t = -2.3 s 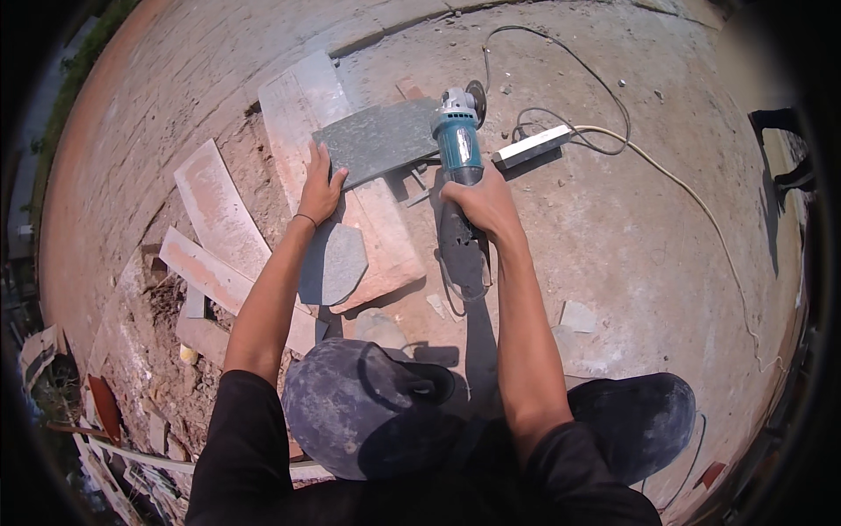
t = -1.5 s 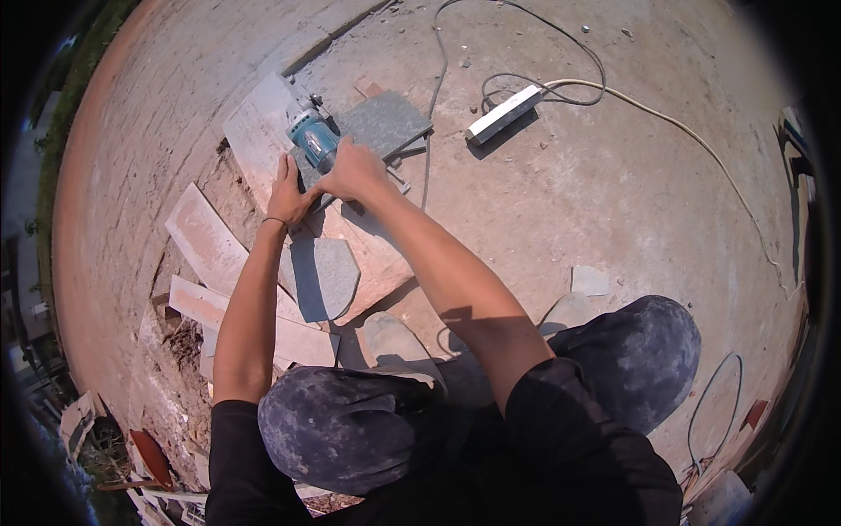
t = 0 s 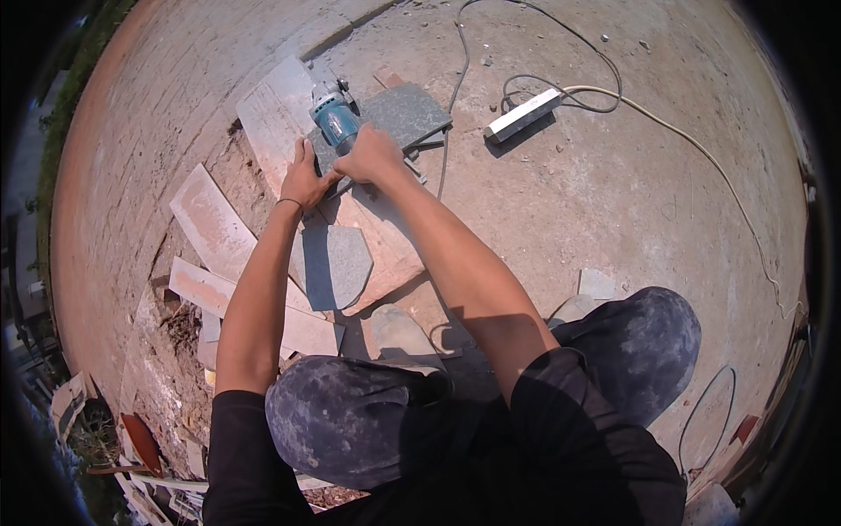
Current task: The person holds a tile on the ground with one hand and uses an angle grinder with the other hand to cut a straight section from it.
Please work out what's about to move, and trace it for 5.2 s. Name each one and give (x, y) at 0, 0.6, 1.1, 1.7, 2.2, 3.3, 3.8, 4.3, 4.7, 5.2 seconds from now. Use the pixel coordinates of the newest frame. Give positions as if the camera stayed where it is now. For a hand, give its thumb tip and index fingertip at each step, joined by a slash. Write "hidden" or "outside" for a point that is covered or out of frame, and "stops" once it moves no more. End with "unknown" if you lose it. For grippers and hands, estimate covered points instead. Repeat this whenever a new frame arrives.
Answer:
teal angle grinder: (338, 124) (341, 127) (345, 133) (350, 142) (353, 148) (362, 159) (367, 167) (373, 177) (378, 183) (380, 187)
right hand: (343, 169)/(373, 136) (340, 178)/(377, 141) (340, 173)/(380, 149) (352, 185)/(386, 158) (359, 194)/(390, 163) (372, 211)/(397, 181) (378, 220)/(403, 188) (384, 230)/(410, 199) (388, 234)/(414, 205) (392, 239)/(416, 209)

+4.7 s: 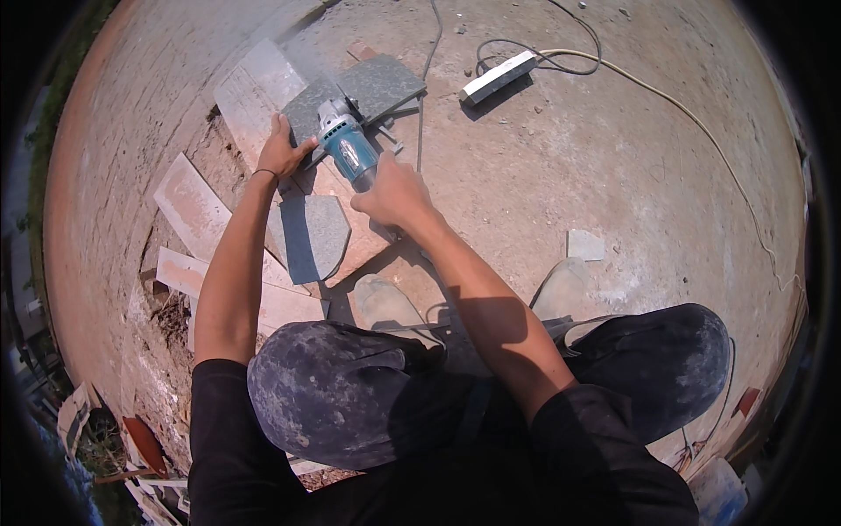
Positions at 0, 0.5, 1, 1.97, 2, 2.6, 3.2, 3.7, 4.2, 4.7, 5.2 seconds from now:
teal angle grinder: (351, 150) (353, 153) (350, 150) (343, 137) (343, 137) (334, 126) (324, 113) (312, 99) stops
right hand: (363, 199)/(389, 170) (368, 205)/(391, 174) (365, 200)/(390, 172) (360, 188)/(384, 155) (360, 188)/(384, 155) (350, 174)/(375, 144) (332, 156)/(363, 130) (317, 145)/(349, 113) stops

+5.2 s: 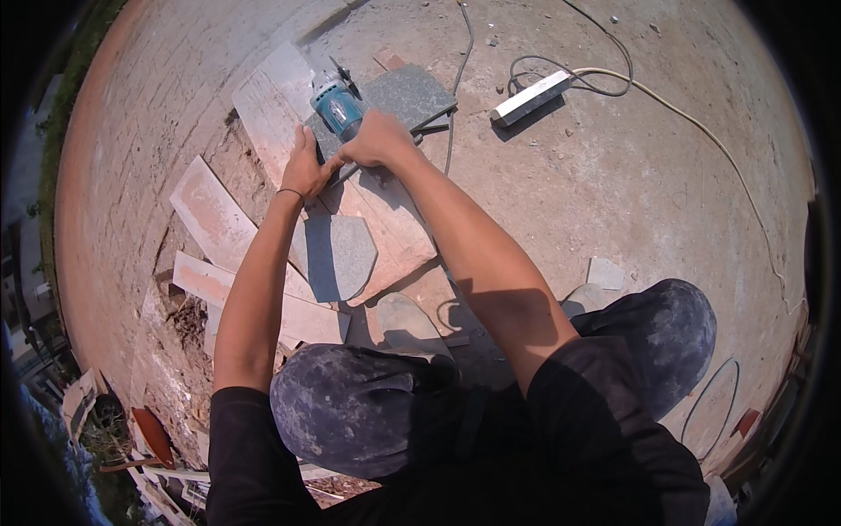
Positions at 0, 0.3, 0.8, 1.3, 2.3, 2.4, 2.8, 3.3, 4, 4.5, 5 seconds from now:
teal angle grinder: (339, 112) (341, 114) (344, 118) (348, 122) (350, 127) (352, 128) (354, 131) (356, 134) (359, 137) (363, 140) (367, 145)
right hand: (347, 159)/(373, 130) (341, 167)/(376, 132) (342, 166)/(380, 133) (350, 166)/(382, 140) (355, 170)/(389, 142) (356, 172)/(390, 143) (363, 178)/(393, 147) (365, 180)/(395, 150) (375, 187)/(399, 156) (378, 191)/(402, 159) (382, 196)/(406, 164)

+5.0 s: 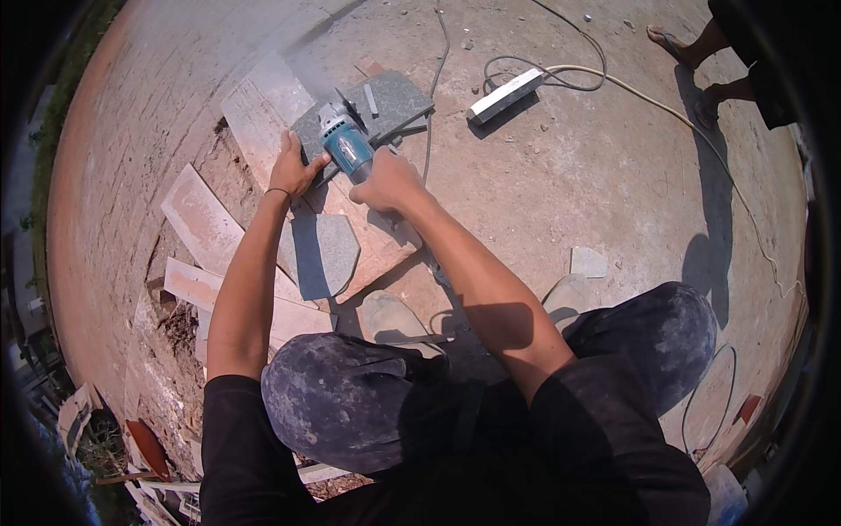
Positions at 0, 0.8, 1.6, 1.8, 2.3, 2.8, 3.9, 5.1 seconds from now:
teal angle grinder: (348, 146) (352, 152) (358, 157) (359, 160) (364, 164) (364, 166) (327, 114) (303, 103)
dark gray stone tile: hidden hidden hidden (364, 115) (364, 115) (364, 116) (316, 147) (317, 142)
right hand: (363, 194)/(386, 164) (366, 201)/(391, 168) (373, 205)/(395, 176) (375, 208)/(396, 179) (374, 212)/(399, 183) (373, 214)/(398, 185) (328, 164)/(357, 145) (376, 127)/(399, 108)

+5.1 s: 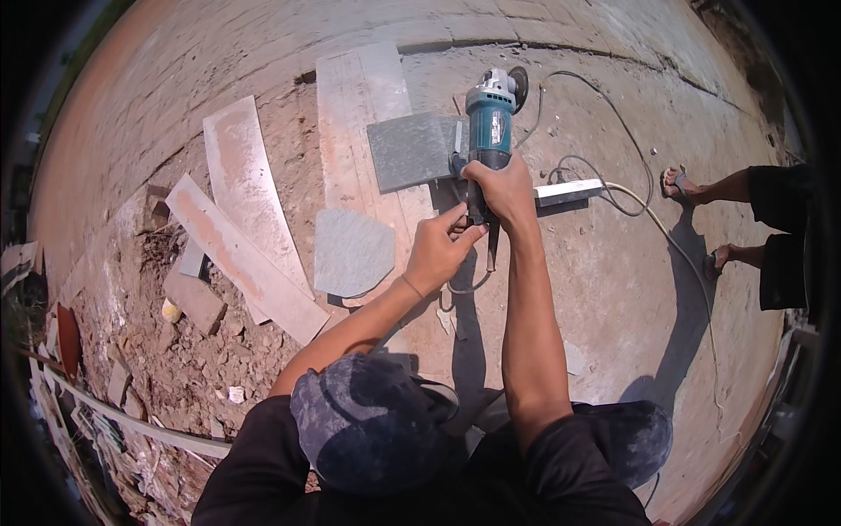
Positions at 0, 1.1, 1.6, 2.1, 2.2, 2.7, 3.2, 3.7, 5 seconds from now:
teal angle grinder: (490, 131) (486, 123) (365, 123) (358, 131) (358, 131) (371, 135) stops
dark gray stone tile: (407, 151) (392, 159) (288, 183) (307, 198) (309, 201) (516, 141) (743, 95) hidden hidden
gray tile offcut: (455, 139) (455, 139) (455, 139) (455, 139) (455, 139) (455, 139) (455, 139) (455, 139) (468, 150)
left hand: (483, 228)/(477, 212) (370, 169)/(361, 146) (284, 213)/(275, 199) (301, 225)/(295, 210) (305, 226)/(299, 210) (415, 140)/(416, 125) (597, 207)/(594, 196) (738, 222)/(714, 200) (461, 151)/(454, 135)
right hand: (470, 169)/(490, 161) (480, 169)/(506, 154) (384, 166)/(405, 131) (382, 174)/(399, 141) (380, 175)/(399, 141) (496, 153)/(488, 137) (724, 112)/(724, 99) unknown

